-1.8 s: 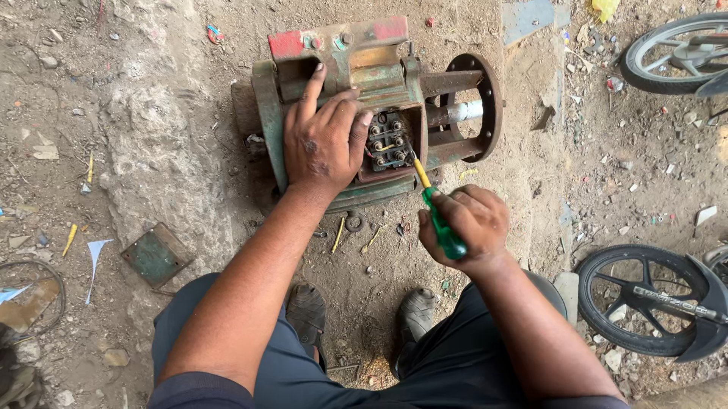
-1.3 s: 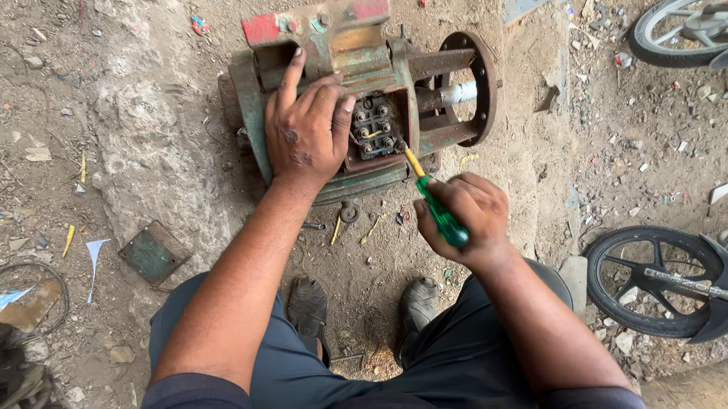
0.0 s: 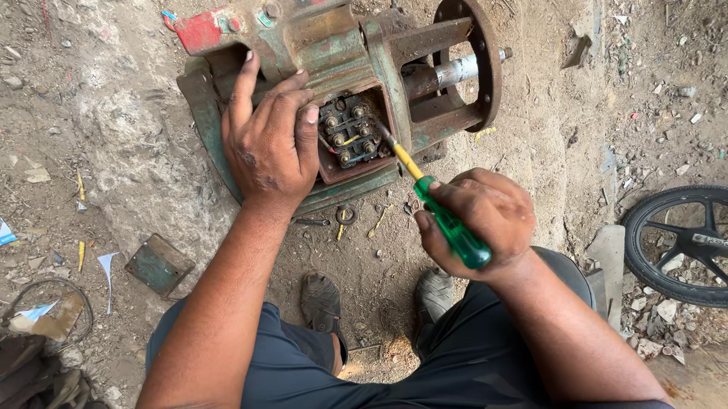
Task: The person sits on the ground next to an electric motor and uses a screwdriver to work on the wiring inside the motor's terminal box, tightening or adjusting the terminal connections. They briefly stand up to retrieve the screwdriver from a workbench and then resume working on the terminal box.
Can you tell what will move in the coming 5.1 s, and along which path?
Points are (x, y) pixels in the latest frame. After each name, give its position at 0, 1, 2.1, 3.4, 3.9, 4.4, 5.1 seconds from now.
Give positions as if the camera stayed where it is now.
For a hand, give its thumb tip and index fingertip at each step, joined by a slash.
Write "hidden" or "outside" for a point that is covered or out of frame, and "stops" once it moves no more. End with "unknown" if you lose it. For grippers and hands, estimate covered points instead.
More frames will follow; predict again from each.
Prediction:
green-handled screwdriver with yellow shaft: (432, 194) (427, 206) (431, 195) (421, 210) (432, 185) (440, 193) (441, 166)
left hand: (314, 103)/(309, 96) (317, 105)/(310, 97) (320, 104)/(312, 97) (327, 101)/(317, 94) (329, 97)/(317, 93) stops
right hand: (424, 204)/(432, 193) (420, 215)/(430, 202) (423, 205)/(431, 194) (410, 214)/(425, 211) (425, 187)/(439, 179) (428, 195)/(441, 189) (437, 167)/(449, 165)

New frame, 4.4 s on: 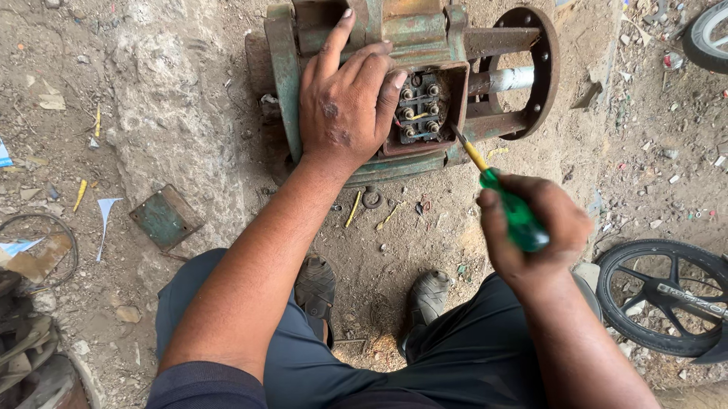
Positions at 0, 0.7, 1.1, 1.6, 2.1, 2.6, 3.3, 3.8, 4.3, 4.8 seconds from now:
green-handled screwdriver with yellow shaft: (495, 185) (498, 160) (490, 184) (506, 170) (466, 182) (483, 178) (498, 178) (454, 183) (509, 176) (448, 186)
right hand: (482, 186)/(496, 181) (496, 161)/(504, 161) (482, 186)/(495, 178) (508, 168)/(514, 169) (459, 200)/(474, 187) (464, 188)/(478, 177) (498, 186)/(511, 176) (441, 198)/(455, 189) (507, 176)/(511, 173) (438, 196)/(452, 191)

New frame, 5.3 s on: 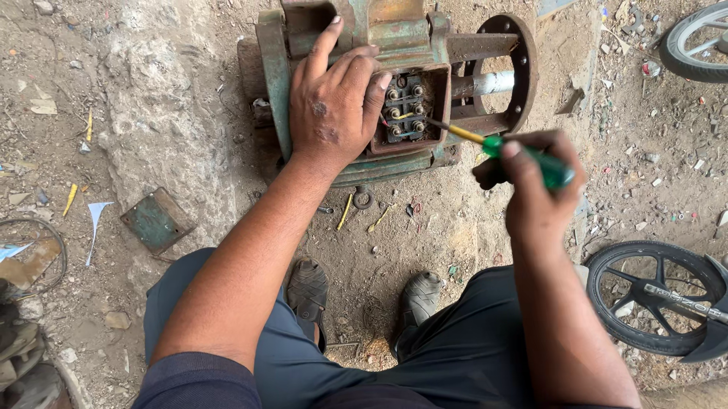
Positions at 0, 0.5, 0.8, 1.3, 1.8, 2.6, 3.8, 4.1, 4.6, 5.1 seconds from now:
green-handled screwdriver with yellow shaft: (499, 149) (461, 184) (468, 168) (476, 153) (461, 154) (467, 154) (472, 127) (488, 111) (487, 124) (474, 150)
right hand: (504, 151)/(506, 147) (446, 201)/(457, 185) (453, 186)/(468, 170) (461, 167)/(476, 150) (455, 174)/(465, 154) (452, 174)/(465, 154) (478, 131)/(491, 115) (485, 108)/(493, 101) (481, 130)/(494, 118) (461, 154)/(475, 141)

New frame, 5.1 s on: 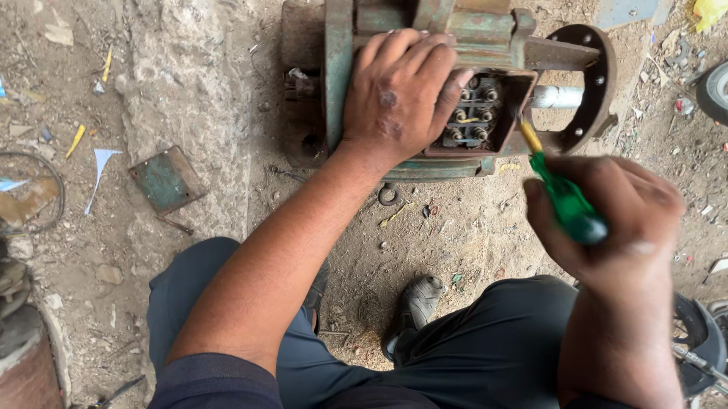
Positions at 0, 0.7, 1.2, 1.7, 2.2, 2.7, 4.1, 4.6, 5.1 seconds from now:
green-handled screwdriver with yellow shaft: (546, 174) (528, 185) (545, 179) (551, 183) (518, 184) (491, 189) (495, 193) (480, 184) (485, 183)
left hand: (469, 72)/(450, 55) (470, 72)/(449, 57) (466, 71)/(449, 51) (466, 74)/(447, 53) (466, 74)/(446, 54) (461, 74)/(444, 54) (454, 75)/(435, 65) stops
right hand: (529, 175)/(550, 164) (517, 191)/(536, 182) (546, 193)/(552, 180) (538, 191)/(569, 185) (504, 194)/(518, 180) (465, 224)/(477, 192) (480, 217)/(483, 189) (463, 212)/(468, 192) (469, 211)/(474, 189)

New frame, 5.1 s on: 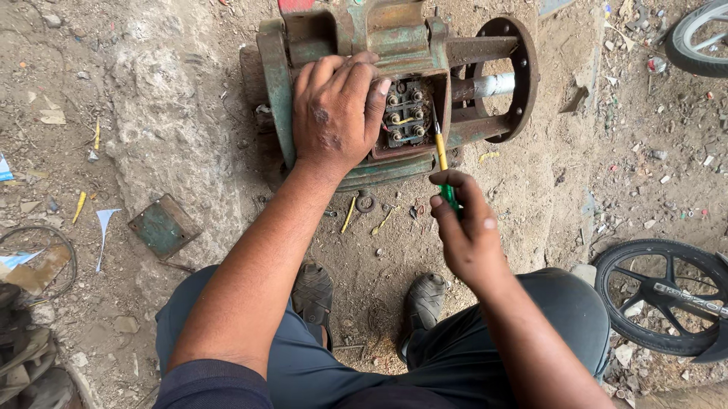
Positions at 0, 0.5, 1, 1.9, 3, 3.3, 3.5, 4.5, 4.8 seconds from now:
green-handled screwdriver with yellow shaft: (444, 170) (443, 170) (465, 196) (446, 189) (439, 174) (440, 173) (449, 173) (451, 180) (458, 178)
right hand: (434, 200)/(435, 178) (434, 196)/(435, 175) (462, 232)/(451, 203) (438, 216)/(427, 199) (428, 202)/(419, 182) (430, 198)/(423, 180) (440, 201)/(431, 185) (445, 213)/(435, 192) (454, 207)/(443, 191)

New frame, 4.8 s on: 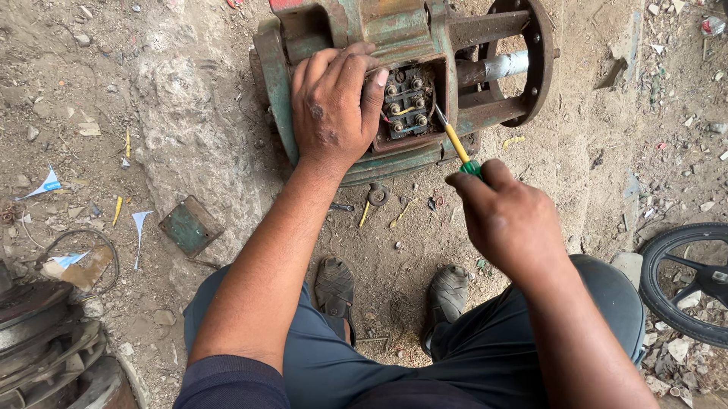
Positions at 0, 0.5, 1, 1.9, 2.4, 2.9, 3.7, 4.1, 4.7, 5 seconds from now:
green-handled screwdriver with yellow shaft: (469, 166) (460, 164) (451, 161) (457, 156) (447, 162) (446, 160) (507, 180) (479, 167) (472, 173) (475, 173)
left hand: (385, 70)/(372, 68) (386, 69)/(372, 68) (385, 69)/(369, 67) (384, 70)/(371, 68) (383, 68)/(370, 68) (383, 67)/(370, 66) (383, 81)/(378, 63) (385, 118)/(389, 104) (390, 118)/(394, 110) (392, 120)/(395, 112)
right hand: (466, 197)/(453, 180) (452, 190)/(443, 177) (447, 182)/(434, 171) (451, 180)/(439, 171) (439, 187)/(431, 174) (438, 182)/(429, 172) (527, 212)/(523, 182) (493, 199)/(489, 171) (485, 202)/(482, 178) (488, 201)/(484, 178)

